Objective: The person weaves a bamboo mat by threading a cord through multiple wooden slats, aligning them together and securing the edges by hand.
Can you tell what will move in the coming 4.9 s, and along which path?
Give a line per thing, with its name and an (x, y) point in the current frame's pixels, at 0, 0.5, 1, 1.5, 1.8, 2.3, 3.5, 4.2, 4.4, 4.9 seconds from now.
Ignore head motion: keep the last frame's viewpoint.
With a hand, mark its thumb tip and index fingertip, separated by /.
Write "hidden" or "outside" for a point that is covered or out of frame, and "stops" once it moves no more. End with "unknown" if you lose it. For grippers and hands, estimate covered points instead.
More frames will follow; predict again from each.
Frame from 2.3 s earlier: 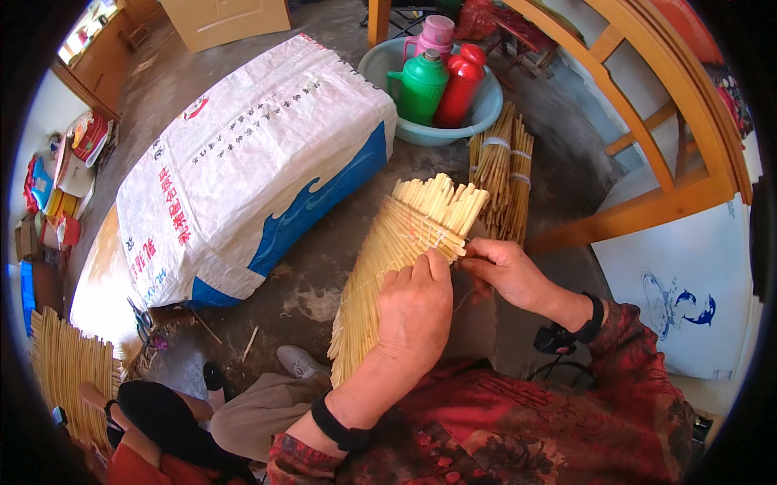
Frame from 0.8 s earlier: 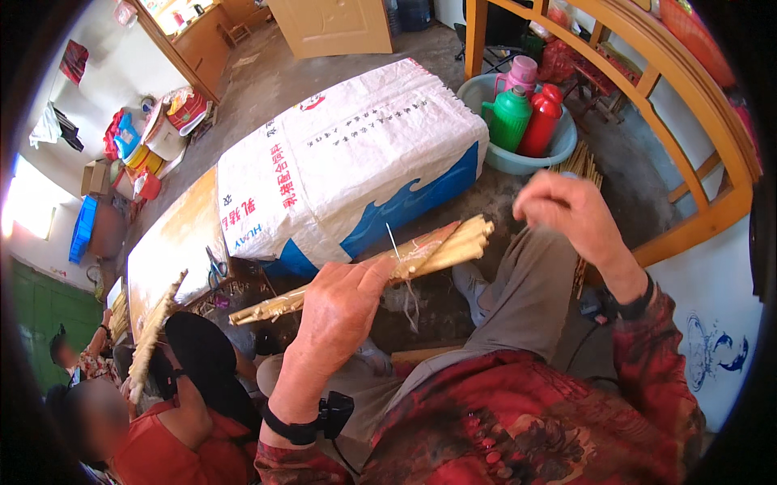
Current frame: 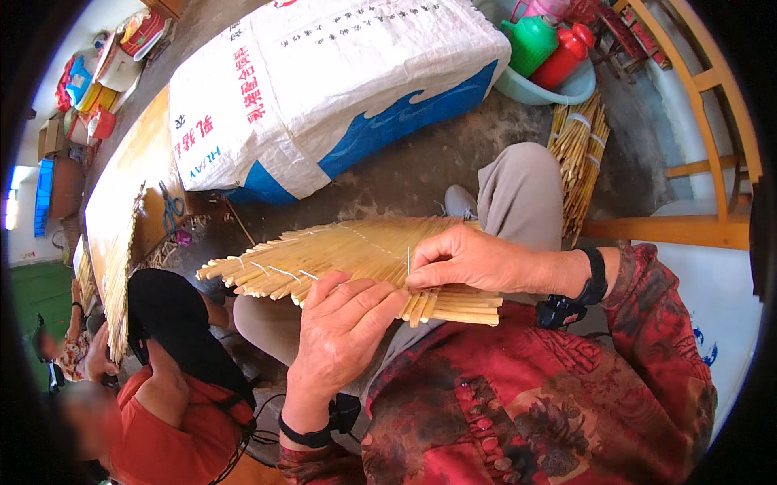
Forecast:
woven bamboo slat mat: (352, 252) (353, 253) (357, 260) (347, 254) (348, 256) (345, 251) (376, 258) (367, 267) (384, 271) (372, 270)
white cord with needle: (409, 267) (414, 279) (458, 203) (405, 270) (410, 260) (404, 208) (428, 282) (424, 300) (431, 296) (457, 302)
left hand: (385, 312)/(399, 293) (393, 322)/(405, 301) (381, 317)/(393, 300) (381, 305)/(393, 287) (384, 301)/(390, 284) (392, 309)/(398, 284) (405, 301)/(387, 285) (400, 292)/(383, 281) stops
right hand: (413, 281)/(417, 289) (405, 248)/(413, 262) (502, 45)/(494, 53) (420, 274)/(402, 265) (423, 245)/(425, 235) (399, 149)/(394, 166) (499, 330)/(510, 310) (507, 383)/(523, 368) (511, 382)/(520, 369) (513, 401)/(517, 385)

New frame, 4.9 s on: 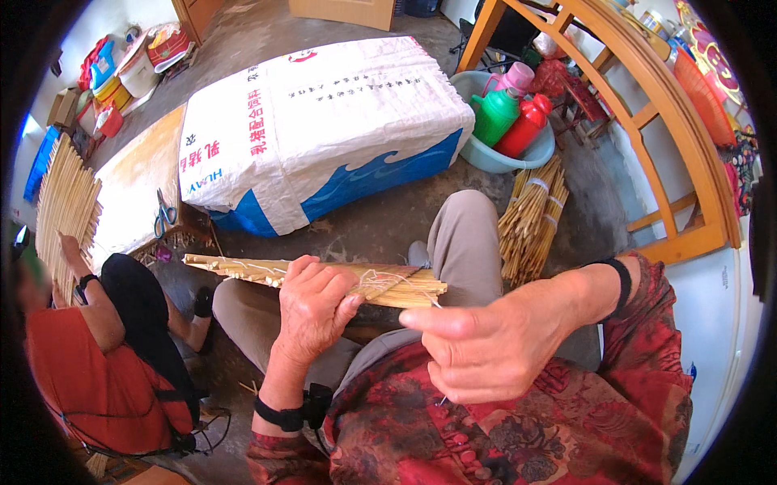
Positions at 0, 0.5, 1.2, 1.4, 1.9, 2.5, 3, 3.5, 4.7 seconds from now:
woven bamboo slat mat: (340, 273) (356, 271) (345, 272) (351, 274) (330, 281) (328, 279) (327, 276) stops
white cord with needle: (407, 283) (448, 347) (478, 334) (484, 337) (413, 195) (365, 242) stops
left hand: (364, 292)/(350, 286) (364, 299)/(349, 287) (353, 310)/(335, 281) (335, 315)/(318, 284) (312, 326)/(306, 307) (335, 333)/(312, 315) (334, 328)/(337, 320) (333, 323)/(336, 315) (337, 322)/(337, 311)
right hand: (463, 378)/(464, 361) (485, 475)/(500, 428) (555, 424)/(554, 422) (541, 390)/(533, 396) (475, 165)/(451, 142) (396, 290)/(388, 296) (404, 290)/(385, 299) (404, 288)/(386, 300) (410, 292)/(391, 298)

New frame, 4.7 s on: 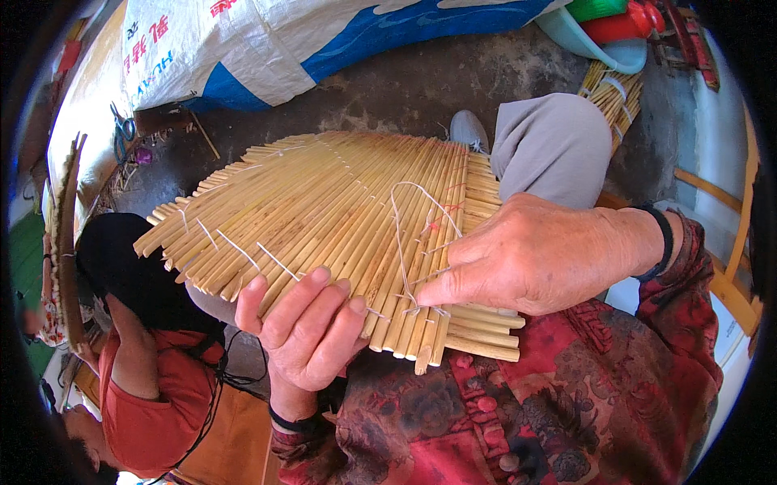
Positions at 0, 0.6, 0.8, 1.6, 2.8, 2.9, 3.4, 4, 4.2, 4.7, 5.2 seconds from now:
woven bamboo slat mat: (344, 228) (340, 229) (341, 228) (342, 227) (349, 225) (348, 225) (335, 228) (324, 225) (273, 211) (278, 225) (292, 226)
white cord with needle: (415, 187) (413, 186) (414, 186) (422, 191) (429, 190) (427, 191) (401, 202) (386, 214) (407, 196) (414, 185) (420, 174)
left hand: (359, 313)/(359, 309) (354, 309)/(360, 309) (355, 309)/(361, 309) (351, 301)/(357, 300) (356, 302)/(361, 300) (358, 302)/(364, 301) (357, 304)/(367, 301) (371, 291)/(376, 279) (377, 260)/(372, 233) (354, 219)/(322, 199) (358, 227)/(350, 210)
right hand: (474, 302)/(442, 297) (462, 300)/(429, 301) (470, 306)/(436, 306) (476, 321)/(437, 299) (468, 309)/(435, 303) (471, 304)/(448, 298) (479, 276)/(436, 284) (486, 270)/(446, 268) (473, 222)/(455, 227) (447, 164)/(425, 162) (482, 162)/(441, 181)

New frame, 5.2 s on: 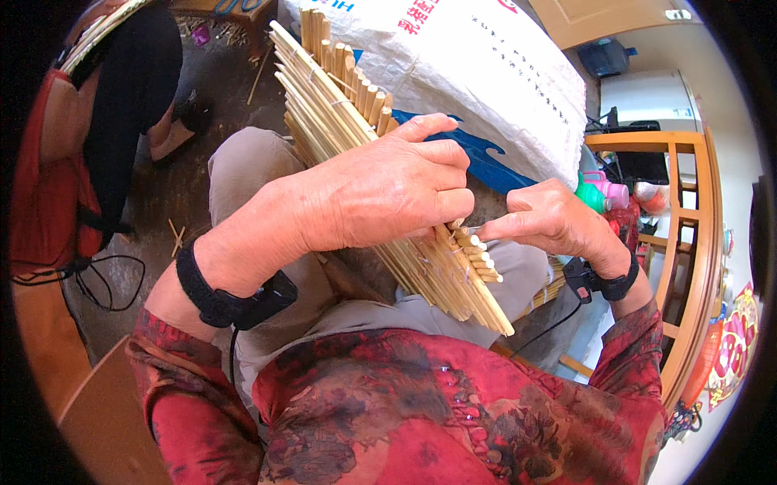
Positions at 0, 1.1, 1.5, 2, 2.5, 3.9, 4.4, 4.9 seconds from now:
woven bamboo slat mat: (382, 194) (372, 196) (371, 195) (397, 185) (398, 172) (462, 196) (483, 181) (469, 210)
white cord with needle: (471, 228) (478, 236) (476, 238) hidden hidden hidden (474, 244) (487, 289)
left hand: (432, 229)/(450, 213) (438, 242)/(436, 228) (440, 242)/(436, 228) (451, 216)/(470, 197) (457, 225)/(476, 198) (497, 215)/(503, 204) (495, 174)/(494, 164) (483, 230)/(485, 225)
right hand: (508, 241)/(488, 237) (503, 250)/(483, 252) (499, 254)/(483, 253) (501, 236)/(505, 229) (509, 231)/(503, 225) (512, 232)/(510, 228) (459, 341)/(462, 340) (510, 332)/(537, 316)

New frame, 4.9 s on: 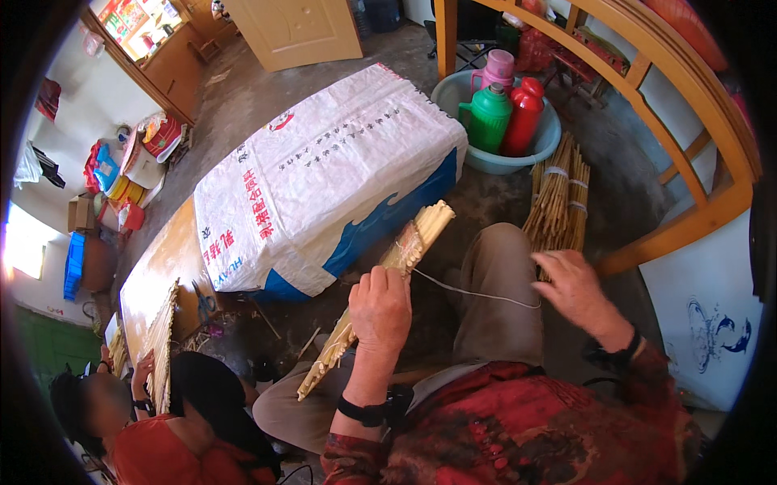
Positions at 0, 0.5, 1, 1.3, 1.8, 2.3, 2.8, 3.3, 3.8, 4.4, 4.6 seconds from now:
woven bamboo slat mat: (376, 291) (386, 286) (407, 302) (410, 298) (416, 288) (417, 290) (415, 289) (417, 289) (413, 297) stops
white cord with needle: (474, 293) (449, 301) (479, 335) (485, 357) (491, 328) (493, 342) (489, 339) (474, 347) (491, 356) (520, 315) (524, 311)
left hand: (406, 281)/(394, 284) (423, 296)/(415, 291) (436, 338)/(436, 318) (437, 344)/(438, 321) (436, 324)/(439, 316) (440, 319)/(439, 315) (447, 310)/(446, 309) (453, 302)/(451, 302) (440, 345)/(435, 318) (439, 338)/(438, 314) (439, 338)/(439, 311)
right hand: (536, 290)/(537, 255) (461, 317)/(465, 310) (486, 344)/(483, 338) (488, 365)/(486, 363) (496, 336)/(492, 345) (492, 349)/(487, 344) (486, 347)/(482, 343) (489, 347)/(485, 343) (496, 357)/(498, 358) stops

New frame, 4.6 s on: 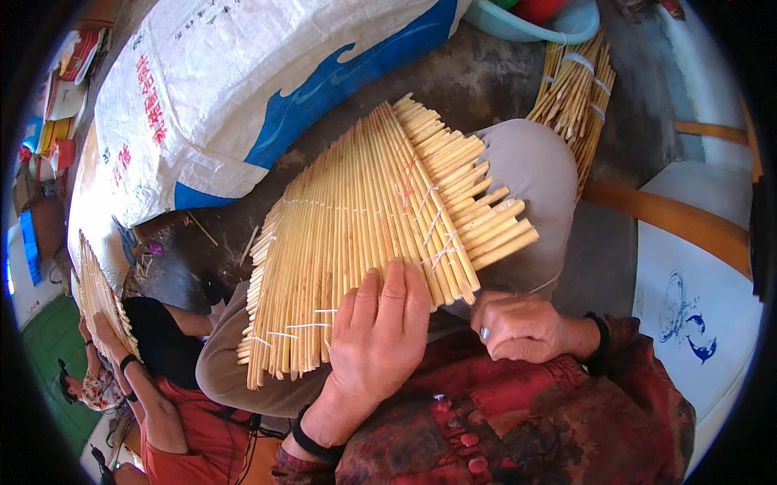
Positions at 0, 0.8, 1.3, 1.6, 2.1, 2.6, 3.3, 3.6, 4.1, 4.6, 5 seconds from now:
woven bamboo slat mat: (364, 233) (353, 238) (363, 233) (369, 227) (374, 230) (317, 238) (334, 200) (337, 202) stops
white cord with needle: (540, 287) hidden hidden (530, 284) (538, 286) (469, 238) (484, 136) (512, 120) (551, 88) (309, 187) (287, 162)
left hand: (405, 303)/(408, 263) (389, 321)/(387, 301) (383, 317)/(379, 295) (410, 292)/(409, 265) (406, 291)/(410, 257) (342, 236)/(320, 206) (267, 189)/(250, 174) (269, 194)/(252, 177) (275, 208)/(264, 174) (274, 208)/(261, 178) (274, 217)/(261, 187)
right hand: (492, 362)/(496, 354) (489, 328)/(488, 331) (477, 345)/(480, 343) (472, 358)/(474, 350) (484, 368)/(485, 356) (563, 284)/(559, 280) (652, 198)/(651, 197) (698, 187)/(695, 179) unknown

